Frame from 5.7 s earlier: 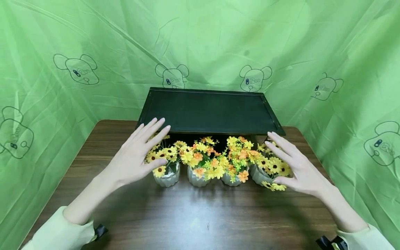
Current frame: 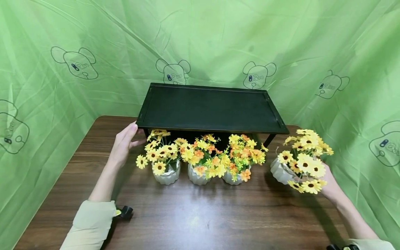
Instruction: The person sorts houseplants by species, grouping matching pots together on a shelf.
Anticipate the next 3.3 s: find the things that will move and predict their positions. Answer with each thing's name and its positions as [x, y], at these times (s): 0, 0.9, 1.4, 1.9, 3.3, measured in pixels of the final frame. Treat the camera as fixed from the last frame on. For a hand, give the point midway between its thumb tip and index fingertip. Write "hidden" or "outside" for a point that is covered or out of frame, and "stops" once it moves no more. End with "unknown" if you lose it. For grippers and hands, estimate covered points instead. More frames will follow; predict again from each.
white pot of dark-centered yellow daisies: [299, 165] [317, 139] hidden hidden [203, 87]
right hand: [302, 170] [316, 145] unknown

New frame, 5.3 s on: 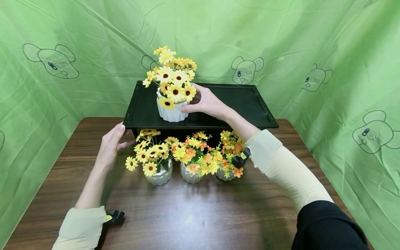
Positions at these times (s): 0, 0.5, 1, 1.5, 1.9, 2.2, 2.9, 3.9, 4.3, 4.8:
right hand: [178, 96] [198, 90] [211, 93] [196, 121] [176, 145] [163, 169] [153, 196] [165, 180] [160, 171] [152, 168]

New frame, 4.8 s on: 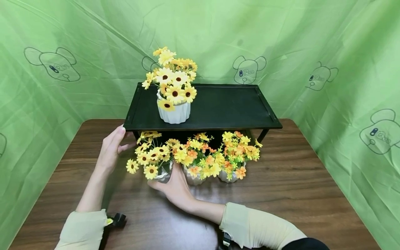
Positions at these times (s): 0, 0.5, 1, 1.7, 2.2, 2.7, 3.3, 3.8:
white pot of dark-centered yellow daisies: [155, 162] [156, 162] [154, 164] [151, 169] [149, 171] [151, 170] [179, 153] hidden
right hand: [153, 170] [155, 171] [155, 171] [150, 182] [151, 182] [156, 183] [179, 166] unknown

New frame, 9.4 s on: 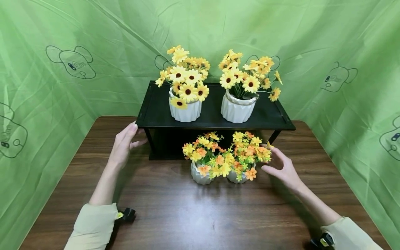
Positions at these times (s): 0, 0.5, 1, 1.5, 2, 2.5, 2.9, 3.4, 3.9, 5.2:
white pot of small orange and yellow flowers: [244, 158] [244, 158] [243, 158] [251, 157] [250, 152] [244, 146] [239, 144] [235, 142] stops
right hand: [264, 157] [247, 172] [246, 167] [251, 166] [250, 161] [246, 151] [241, 144] [236, 140] [236, 140] [248, 146]

